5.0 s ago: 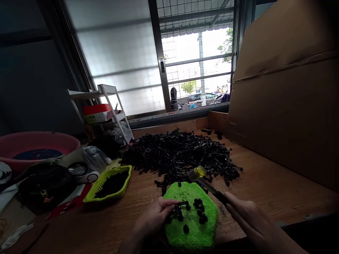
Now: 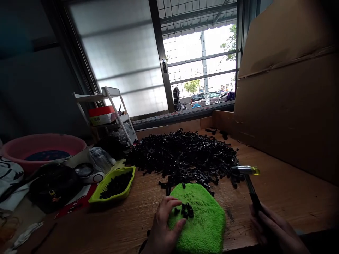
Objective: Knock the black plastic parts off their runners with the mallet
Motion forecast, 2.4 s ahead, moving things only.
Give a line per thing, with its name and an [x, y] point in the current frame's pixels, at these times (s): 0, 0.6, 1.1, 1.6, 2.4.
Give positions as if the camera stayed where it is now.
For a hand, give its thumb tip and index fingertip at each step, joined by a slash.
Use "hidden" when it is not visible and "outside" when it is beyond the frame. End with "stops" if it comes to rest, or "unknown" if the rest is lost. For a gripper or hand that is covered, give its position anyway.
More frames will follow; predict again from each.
left hand: [184, 223]/[183, 204] [183, 216]/[185, 209] [176, 217]/[178, 215] [172, 212]/[175, 210] [179, 196]/[181, 201]

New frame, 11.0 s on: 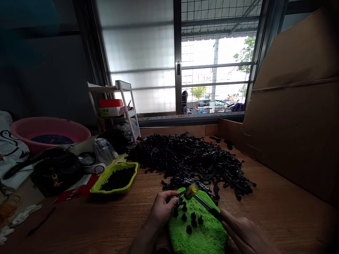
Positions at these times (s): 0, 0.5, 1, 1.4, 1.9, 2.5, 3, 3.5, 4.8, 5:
yellow-tipped mallet with black handle: [210, 209] [211, 208] [213, 198] [211, 202] [229, 205] [234, 214] [231, 214] [230, 214] [213, 211] [209, 221]
black plastic runner: [180, 200] [181, 199] [180, 200] [181, 201] [170, 200] [176, 218] [178, 221] stops
left hand: [180, 198]/[181, 194] [180, 198]/[181, 195] [180, 198]/[180, 195] [179, 198]/[180, 196] [171, 195]/[172, 193] [169, 216]/[171, 212] [174, 220]/[175, 215] [175, 220]/[174, 216] [174, 220]/[176, 217] [175, 220]/[178, 217]
right hand: [224, 221]/[219, 227] [224, 220]/[215, 223] [224, 215]/[219, 222] [221, 217]/[216, 225] [246, 225]/[231, 209] [249, 227]/[233, 216] [248, 231]/[233, 217] [246, 230]/[233, 217] [228, 228]/[225, 238] [226, 230]/[226, 241]

